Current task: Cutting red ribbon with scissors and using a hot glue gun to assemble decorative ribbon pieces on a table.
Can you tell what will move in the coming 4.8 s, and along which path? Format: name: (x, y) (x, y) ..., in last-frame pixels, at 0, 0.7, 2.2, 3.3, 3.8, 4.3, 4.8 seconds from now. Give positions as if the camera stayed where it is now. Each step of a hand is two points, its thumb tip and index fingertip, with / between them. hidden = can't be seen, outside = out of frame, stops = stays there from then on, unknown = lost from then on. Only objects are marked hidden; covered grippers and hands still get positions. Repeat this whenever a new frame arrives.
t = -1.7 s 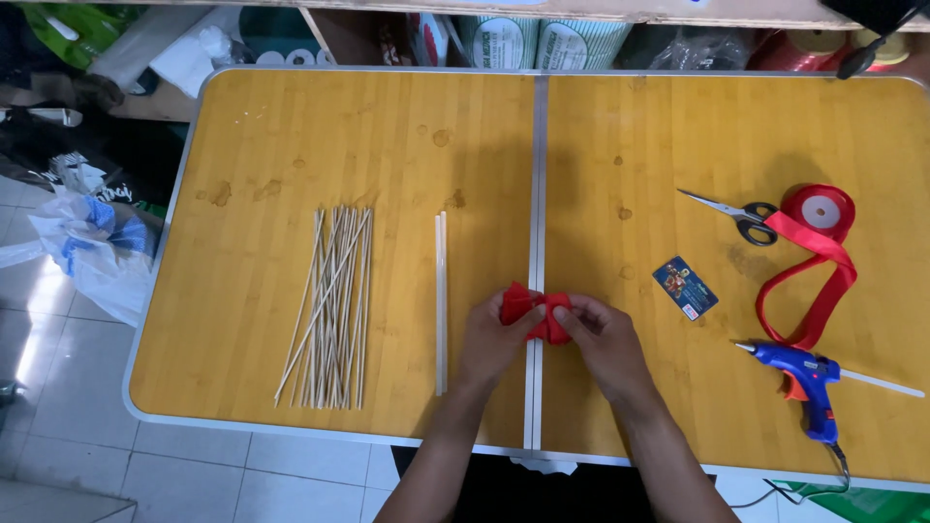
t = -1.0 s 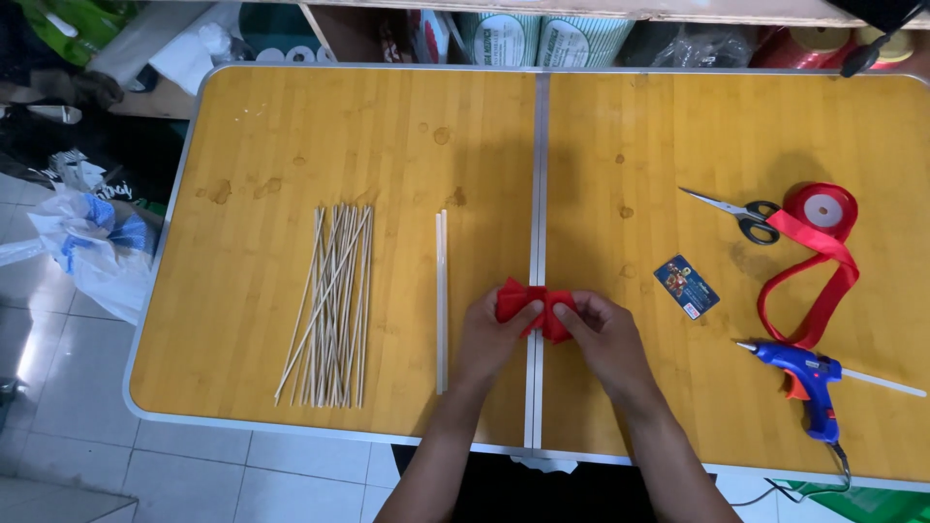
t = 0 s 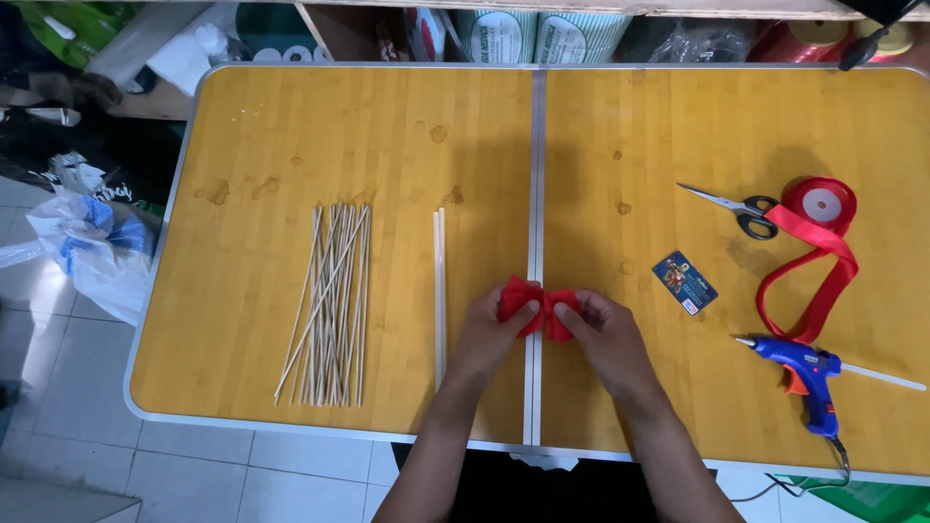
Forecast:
right hand: (552, 305)/(553, 302) (560, 299)/(560, 297) (551, 296)/(547, 287) (556, 296)/(556, 288) (551, 300)/(552, 293) (570, 297)/(566, 294) (555, 296)/(552, 292)

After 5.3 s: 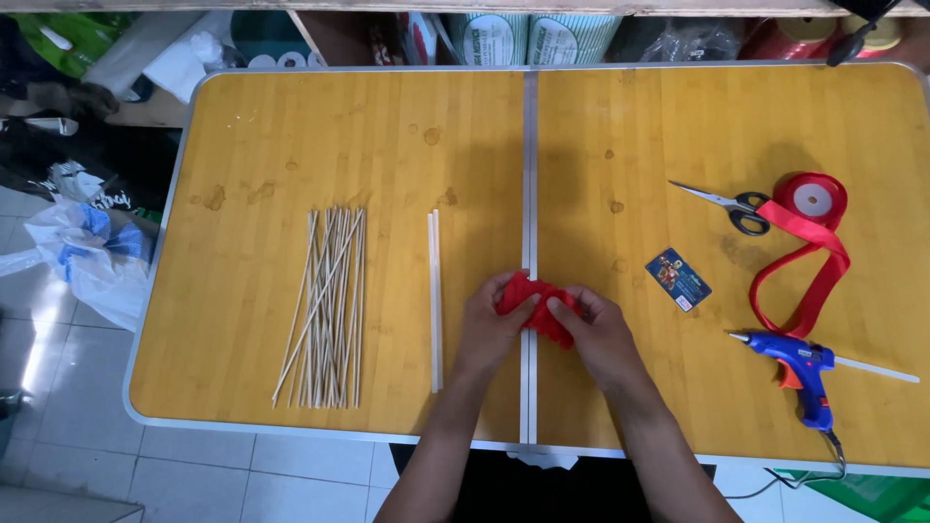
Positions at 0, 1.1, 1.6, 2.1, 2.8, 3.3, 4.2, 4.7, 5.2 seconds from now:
left hand: (541, 296)/(525, 271) (526, 291)/(515, 269) (529, 285)/(506, 266) (527, 292)/(515, 272) (516, 296)/(513, 267) (541, 289)/(515, 267) (535, 288)/(511, 264) (518, 284)/(502, 264) (531, 290)/(517, 264)
right hand: (547, 299)/(547, 299) (564, 296)/(555, 298) (547, 300)/(546, 302) (564, 290)/(562, 287) (562, 298)/(556, 293) (552, 299)/(545, 293) (547, 299)/(543, 294) (563, 294)/(560, 289) (556, 293)/(552, 290)

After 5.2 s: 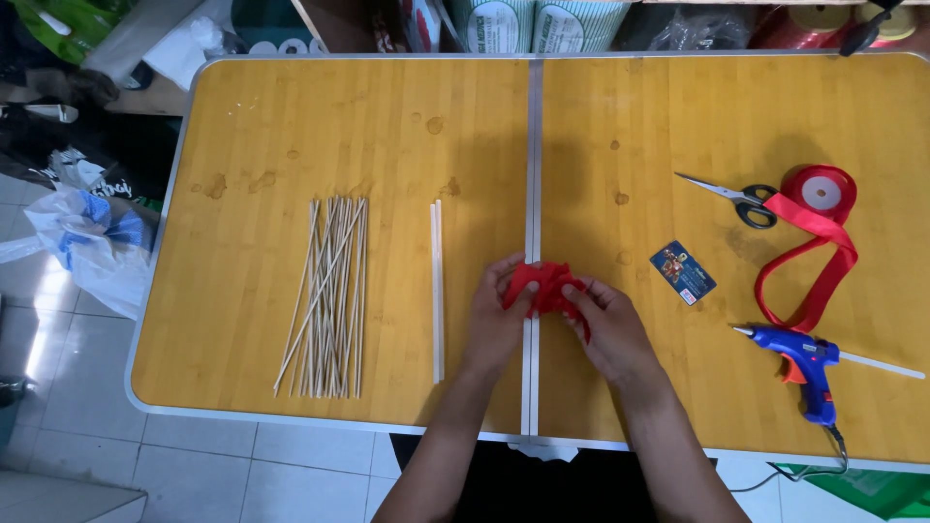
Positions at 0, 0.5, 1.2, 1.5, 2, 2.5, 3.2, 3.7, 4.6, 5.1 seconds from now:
bunch of cut red ribbon pieces: (545, 288) (547, 290) (551, 291) (549, 285) (552, 277) (549, 274) (546, 269) (543, 268) (561, 266) (570, 266)
left hand: (535, 282)/(521, 256) (519, 277)/(527, 256) (535, 273)/(539, 261) (532, 262)/(538, 250) (538, 259)/(542, 248) (536, 254)/(539, 245) (542, 254)/(533, 244) (534, 254)/(527, 245) (540, 264)/(541, 251) (552, 262)/(555, 243)
right hand: (560, 286)/(555, 282) (554, 289)/(551, 282) (541, 290)/(549, 263) (549, 272)/(549, 249) (554, 271)/(551, 235) (559, 265)/(552, 234) (557, 292)/(563, 280) (549, 288)/(570, 268) (540, 279)/(546, 276) (544, 278)/(544, 280)

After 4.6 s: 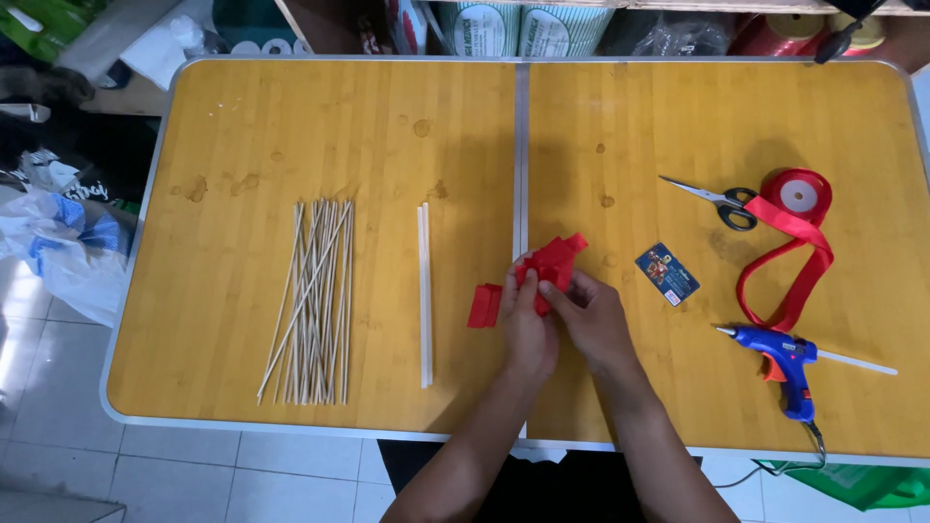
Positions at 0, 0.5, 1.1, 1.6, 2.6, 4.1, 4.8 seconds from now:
bunch of cut red ribbon pieces: (551, 269) (560, 269) (588, 270) (702, 245) (804, 186) (698, 232) (698, 232)
roll of red ribbon: (796, 196) (796, 196) (796, 196) (796, 196) (873, 163) stops
left hand: (530, 266)/(530, 253) (541, 265)/(544, 246) (584, 251)/(576, 231) (595, 254)/(587, 236) (488, 297)/(500, 288) (451, 307)/(459, 296) (480, 313)/(474, 284)
right hand: (530, 281)/(536, 278) (534, 281)/(534, 282) (572, 290)/(570, 285) (687, 259)/(706, 266) (794, 198)/(819, 219) (715, 239)/(739, 214) (683, 270)/(702, 271)

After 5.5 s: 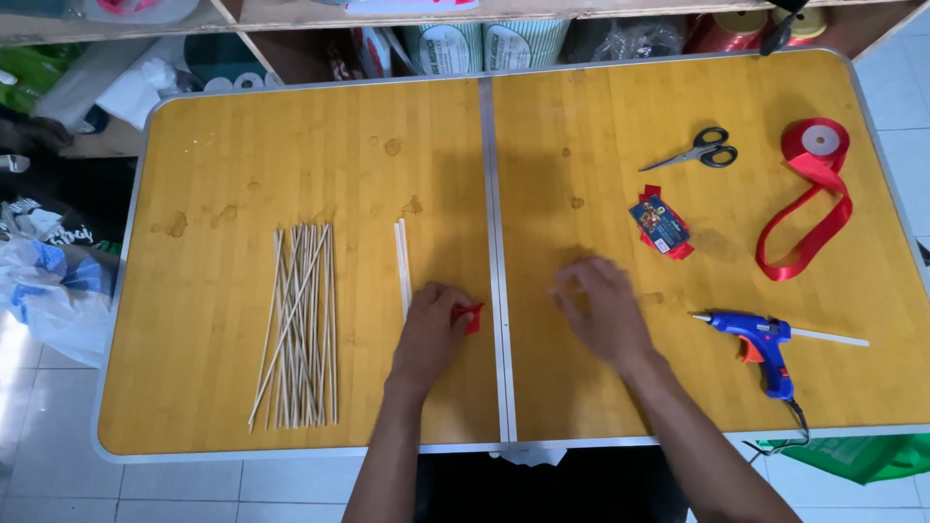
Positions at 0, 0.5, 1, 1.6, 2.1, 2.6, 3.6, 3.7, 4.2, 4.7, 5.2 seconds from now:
short red ribbon strip: (471, 318) (546, 325) (597, 340) (563, 335) stops
short red ribbon strip: (464, 317) (539, 316) (545, 321) (538, 310) stops
blue hot glue gun: (757, 337) (757, 337) (757, 337) (757, 337) (757, 337) (757, 337) (753, 337) (749, 337) (695, 328) (675, 310) (679, 309)
left hand: (471, 317)/(466, 309) (551, 328)/(533, 298) (573, 325)/(565, 297) (555, 338)/(553, 332) (554, 361)/(544, 336) (559, 371)/(558, 346) (557, 371)/(553, 344) stops
right hand: (555, 297)/(560, 282) (565, 329)/(561, 321) (615, 336)/(610, 338) (612, 340)/(613, 331) (582, 367)/(580, 347) (583, 369)/(579, 349) (745, 358)/(773, 352) (744, 357)/(768, 351) (683, 340)/(658, 330) (667, 315)/(647, 332) (664, 315)/(660, 336)

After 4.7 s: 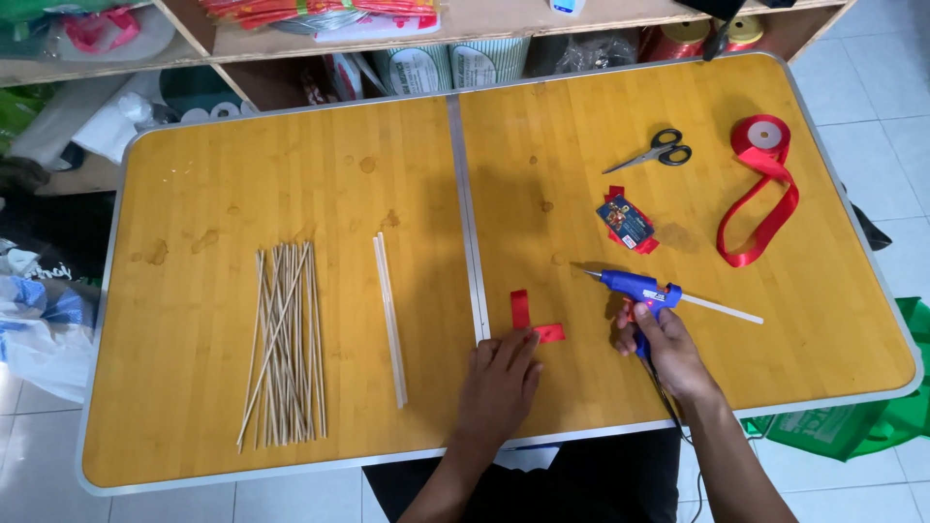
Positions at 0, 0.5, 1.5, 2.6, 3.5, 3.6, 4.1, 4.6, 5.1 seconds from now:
blue hot glue gun: (642, 295) (647, 295) (646, 300) (752, 301) (710, 308) stops
pair of white glue sticks: (389, 320) (389, 320) (389, 320) (380, 309) (362, 295) stops
single wooden skewer: (275, 344) (275, 344) (275, 344) (275, 344) (279, 340) (276, 338) (424, 315) stops
left hand: (539, 364)/(535, 335) (538, 362)/(535, 332) (539, 362)/(535, 332) (405, 324)/(378, 309) (281, 324)/(279, 327) (277, 319)/(276, 321) (419, 301)/(420, 305) (414, 294)/(404, 290) (315, 325)/(280, 316)
right hand: (639, 302)/(623, 321) (637, 303)/(636, 324) (634, 309)/(637, 336) (734, 306)/(747, 355) (719, 313)/(738, 328) stops

